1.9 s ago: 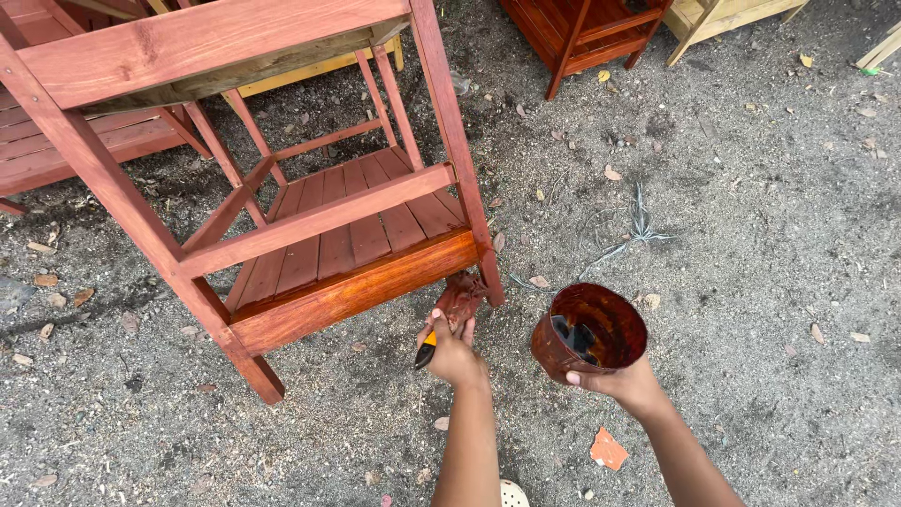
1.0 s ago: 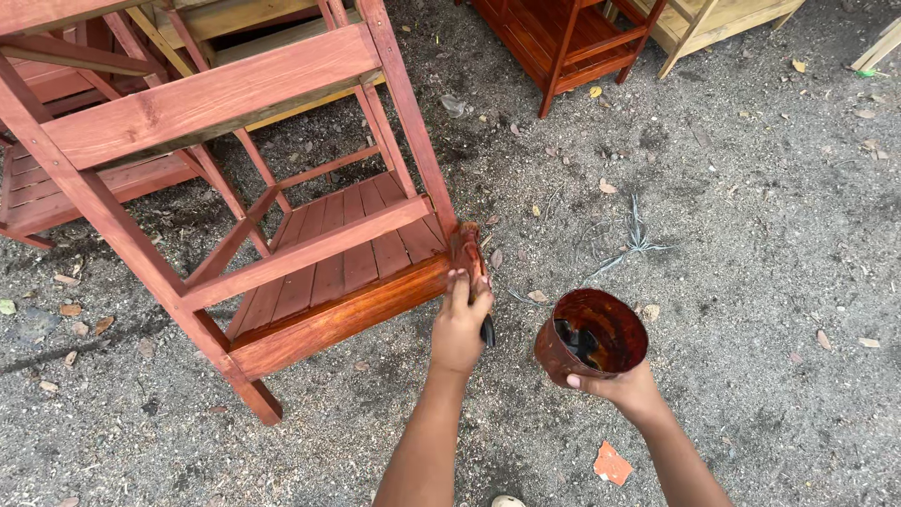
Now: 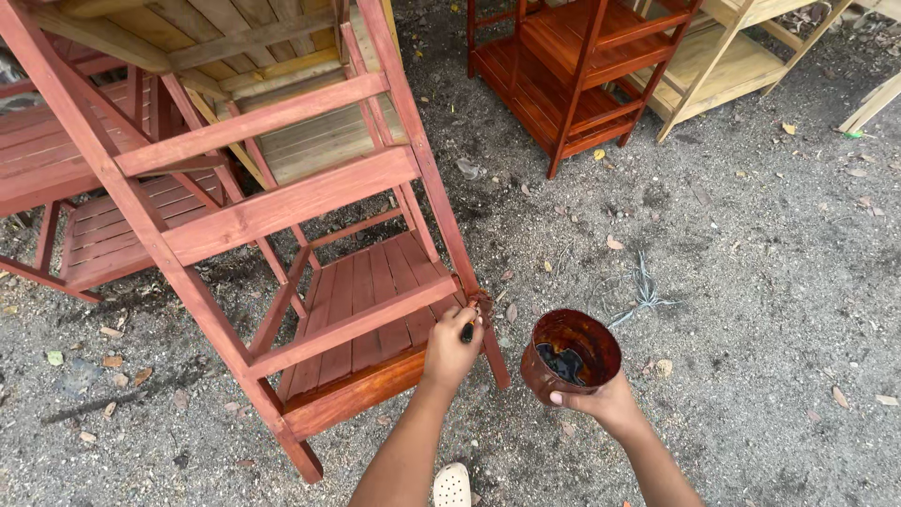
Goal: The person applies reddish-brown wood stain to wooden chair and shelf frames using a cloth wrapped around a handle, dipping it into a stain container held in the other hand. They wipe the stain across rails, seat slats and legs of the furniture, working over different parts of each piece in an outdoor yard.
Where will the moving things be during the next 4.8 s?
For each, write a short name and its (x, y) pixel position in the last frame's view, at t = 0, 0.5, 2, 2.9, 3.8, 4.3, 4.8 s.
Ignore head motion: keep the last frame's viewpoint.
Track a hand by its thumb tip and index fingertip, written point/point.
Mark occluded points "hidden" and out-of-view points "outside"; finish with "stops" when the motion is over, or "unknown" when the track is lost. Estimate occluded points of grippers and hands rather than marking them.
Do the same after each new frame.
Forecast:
cloth-wrapped brush with yellow and black handle: (474, 313) (447, 220) outside outside outside outside outside
reddish-brown plastic stain container: (570, 358) (528, 255) (483, 55) (417, 16) outside outside outside
left hand: (478, 319)/(473, 315) (449, 217)/(442, 214) outside outside outside outside outside
right hand: (553, 398)/(567, 342) (507, 292)/(524, 247) (474, 91)/(487, 39) (413, 53)/outside (332, 29)/outside (374, 18)/outside (350, 20)/outside

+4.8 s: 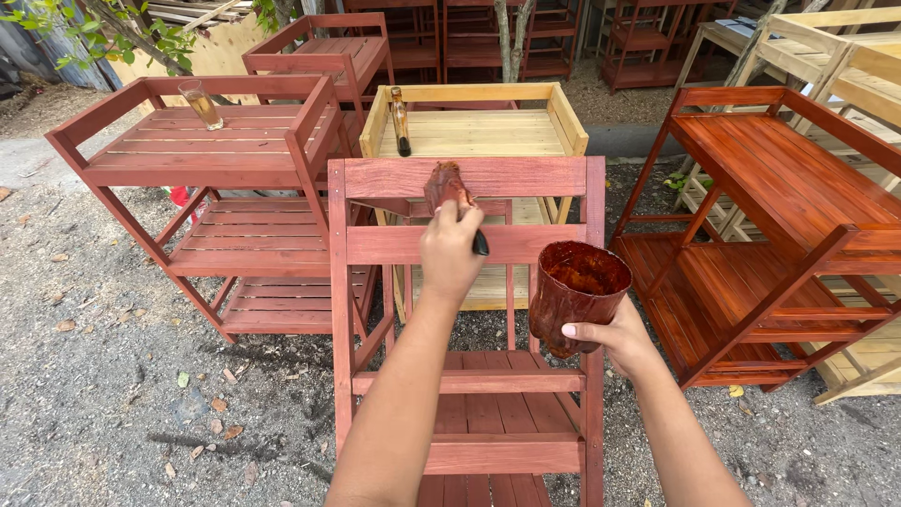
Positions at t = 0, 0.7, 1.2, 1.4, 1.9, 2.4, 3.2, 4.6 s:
cloth-wrapped brush with yellow and black handle: (455, 204) (560, 196) (550, 182) (446, 183) (351, 210) (569, 261) (392, 257) (460, 245)
reddish-brown plastic stain container: (577, 296) (693, 334) (686, 325) (678, 323) (631, 331) (682, 354) (578, 354) (598, 350)
left hand: (468, 230)/(471, 218) (599, 223)/(597, 210) (549, 179)/(541, 182) (442, 180)/(432, 192) (358, 220)/(347, 226) (590, 281)/(591, 274) (388, 255)/(384, 262) (456, 240)/(450, 249)
right hand: (570, 331)/(578, 274) (672, 367)/(702, 314) (664, 364)/(696, 306) (657, 358)/(689, 299) (609, 369)/(647, 311) (658, 391)/(692, 338) (561, 396)/(581, 335) (576, 387)/(602, 332)

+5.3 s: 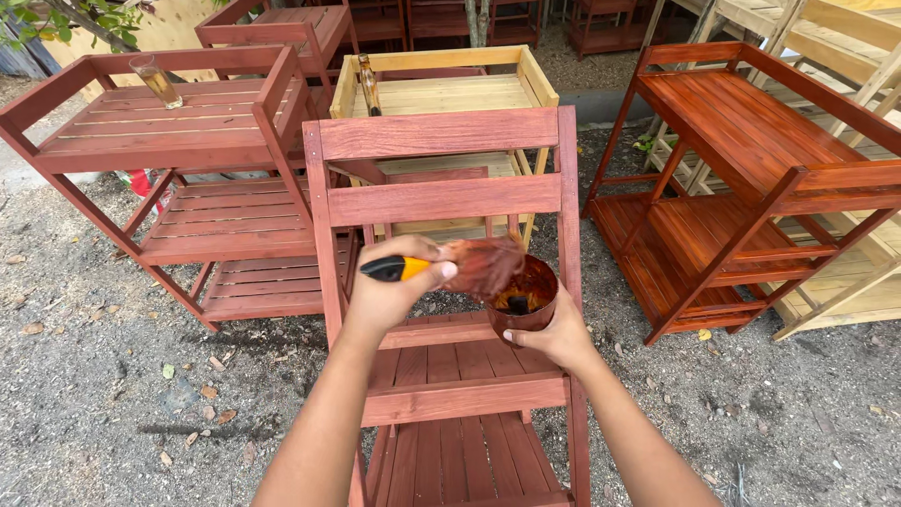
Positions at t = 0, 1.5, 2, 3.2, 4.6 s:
cloth-wrapped brush with yellow and black handle: (450, 266) (516, 312) (513, 275) (469, 370) (531, 480)
reddish-brown plastic stain container: (522, 299) (552, 336) (583, 314) (614, 374) outside
left hand: (447, 268)/(435, 263) (513, 296)/(500, 300) (502, 258)/(490, 265) (437, 378)/(446, 375) (522, 455)/(520, 465)
right hand: (506, 337)/(523, 274) (536, 381)/(551, 323) (572, 351)/(592, 294) (599, 411)/(612, 361) outside/(677, 503)

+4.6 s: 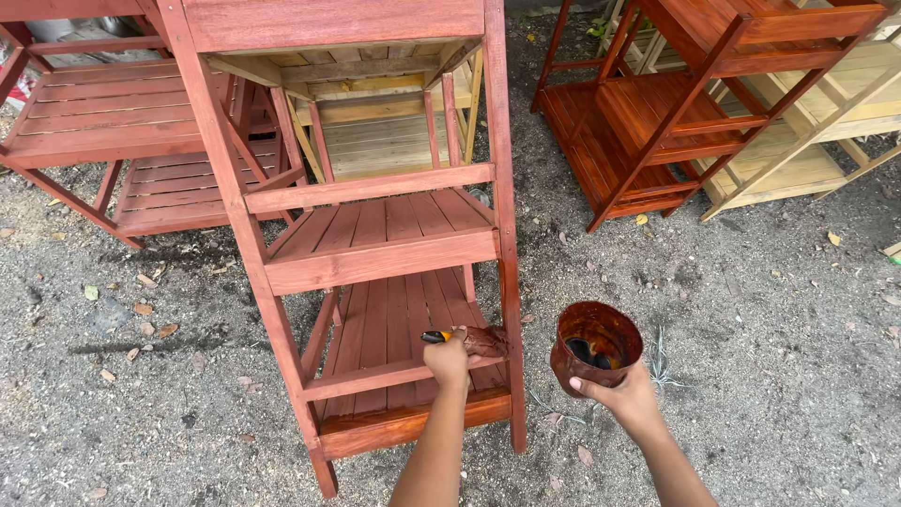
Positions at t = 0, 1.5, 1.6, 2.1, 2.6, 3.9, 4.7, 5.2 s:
cloth-wrapped brush with yellow and black handle: (469, 339) (474, 328) (454, 333) (335, 338) (390, 365) (482, 336) (500, 330) (335, 374)
reddish-brown plastic stain container: (595, 348) (552, 390) (550, 388) (484, 382) (478, 385) (474, 412) (477, 415) (474, 402)
left hand: (460, 319)/(459, 328) (475, 307)/(468, 315) (451, 313)/(446, 323) (354, 339)/(351, 334) (404, 363)/(406, 357) (491, 340)/(490, 330) (502, 340)/(504, 333) (366, 359)/(363, 355)
right hand: (574, 384)/(599, 342) (540, 424)/(558, 376) (538, 421)/(556, 377) (483, 407)/(483, 363) (479, 414)/(478, 365) (483, 447)/(469, 391) (484, 454)/(472, 395) (478, 439)/(472, 384)

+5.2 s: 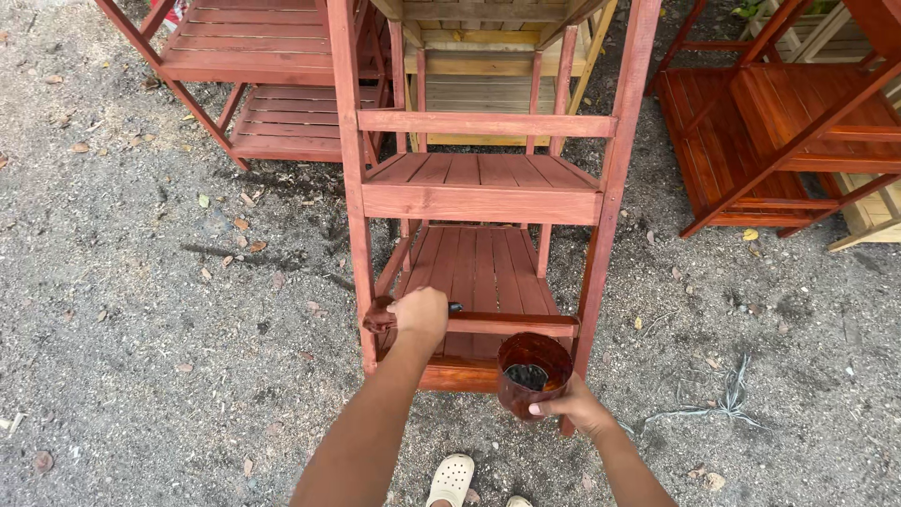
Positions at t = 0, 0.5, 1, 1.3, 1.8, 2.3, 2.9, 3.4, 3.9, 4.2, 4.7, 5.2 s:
cloth-wrapped brush with yellow and black handle: (403, 314) (407, 305) (404, 298) (420, 288) (436, 292) (389, 299) (390, 300) (402, 308) (405, 249) (389, 265) (400, 248) (395, 246)
reddish-brown plastic stain container: (534, 375) (531, 372) (529, 372) (528, 369) (526, 367) (493, 353) (490, 355) (488, 358) (497, 362) stops
left hand: (434, 307)/(431, 302) (442, 296)/(437, 293) (432, 296)/(433, 293) (443, 288)/(447, 287) (447, 304)/(454, 300) (394, 303)/(393, 292) (396, 302)/(398, 293) (419, 317)/(424, 312) (434, 270)/(428, 254) (421, 279)/(411, 264) (431, 260)/(424, 247) (434, 256)/(426, 246)
right hand: (531, 411)/(533, 356) (528, 405)/(533, 354) (525, 406)/(528, 360) (522, 402)/(528, 354) (516, 401)/(524, 354) (485, 388)/(492, 334) (481, 388)/(494, 336) (484, 392)/(493, 338) (497, 395)/(498, 341) stops

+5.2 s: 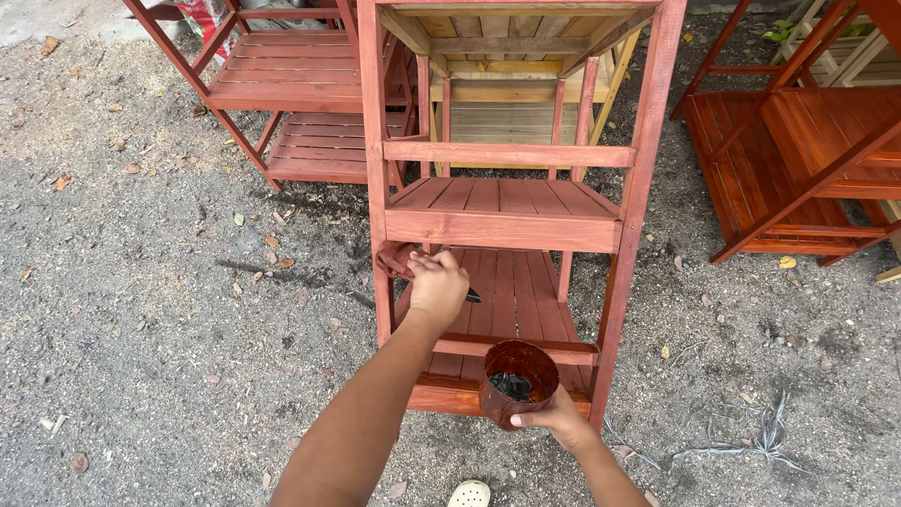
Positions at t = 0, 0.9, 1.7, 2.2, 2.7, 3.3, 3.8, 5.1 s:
cloth-wrapped brush with yellow and black handle: (417, 268) (421, 283) (422, 305) (390, 357) (487, 381) (498, 377) (403, 371) (594, 388)
reddish-brown plastic stain container: (517, 383) (516, 386) (518, 389) (523, 388) (633, 436) (652, 463) (582, 476) outside
left hand: (455, 279)/(447, 268) (431, 280)/(432, 281) (433, 290)/(436, 287) (398, 367)/(389, 363) (507, 393)/(505, 391) (489, 404)/(497, 400) (407, 400)/(409, 392) (607, 423)/(614, 414)
right hand: (512, 419)/(517, 364) (513, 422)/(519, 367) (512, 424)/(520, 370) (521, 427)/(523, 371) (624, 478)/(637, 419) (631, 501)/(652, 450) outside/(587, 461) outside/(693, 500)

